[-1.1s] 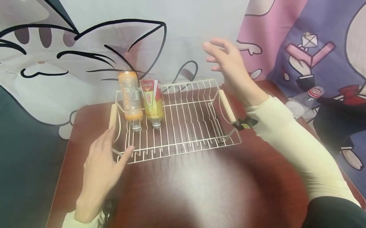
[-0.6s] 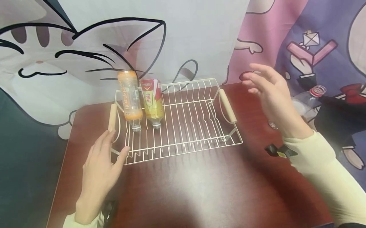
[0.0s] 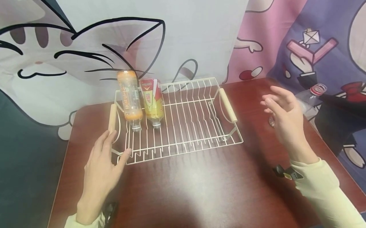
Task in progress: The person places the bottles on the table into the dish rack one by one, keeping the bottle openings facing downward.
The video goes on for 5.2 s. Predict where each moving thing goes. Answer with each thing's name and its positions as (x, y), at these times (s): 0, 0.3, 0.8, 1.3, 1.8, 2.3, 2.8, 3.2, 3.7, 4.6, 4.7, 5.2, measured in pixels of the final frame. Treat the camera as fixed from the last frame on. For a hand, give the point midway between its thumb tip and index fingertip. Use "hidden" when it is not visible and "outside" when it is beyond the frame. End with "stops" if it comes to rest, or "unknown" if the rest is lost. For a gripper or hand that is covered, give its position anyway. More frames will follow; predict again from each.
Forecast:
clear plastic bottle with red and white label: (300, 104) (300, 104) (300, 104) (294, 107) (294, 107) (295, 107) (290, 101) (284, 100) (259, 110) (218, 137) (216, 140) (209, 148)
left hand: (121, 140) (121, 139) (121, 139) (120, 139) (120, 139) (119, 138) (120, 139) (125, 140) (140, 138) (169, 143) (174, 145) (187, 152)
right hand: (270, 93) (286, 98) (305, 108) (297, 107) (293, 106) (293, 105) (288, 101) (281, 101) (258, 108) (227, 133) (225, 135) (214, 145)

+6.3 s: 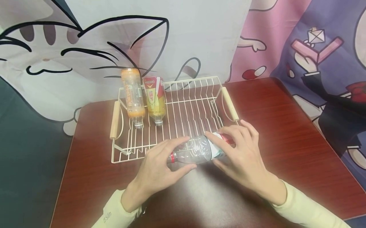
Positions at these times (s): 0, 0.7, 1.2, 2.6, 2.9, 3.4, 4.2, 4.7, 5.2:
clear plastic bottle with red and white label: (204, 148) (200, 134) (204, 133) (210, 119) (210, 105) (203, 86) (194, 69) (186, 71) (180, 81)
left hand: (192, 154) (180, 145) (182, 143) (176, 150) (156, 143) (136, 140) stops
right hand: (210, 146) (250, 116) (222, 124) (219, 96) (216, 80) (204, 57) (195, 43) (184, 48) (179, 58)

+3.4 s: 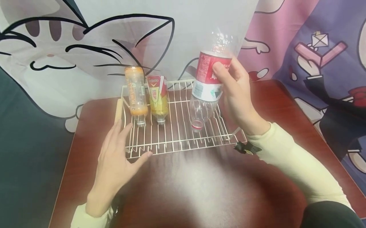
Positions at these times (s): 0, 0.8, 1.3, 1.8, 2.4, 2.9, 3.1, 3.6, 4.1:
clear plastic bottle with red and white label: (209, 85) (200, 68) (190, 71) (183, 81) (180, 89) (178, 92) stops
right hand: (211, 56) (201, 43) (190, 47) (184, 58) (179, 68) (177, 73) stops

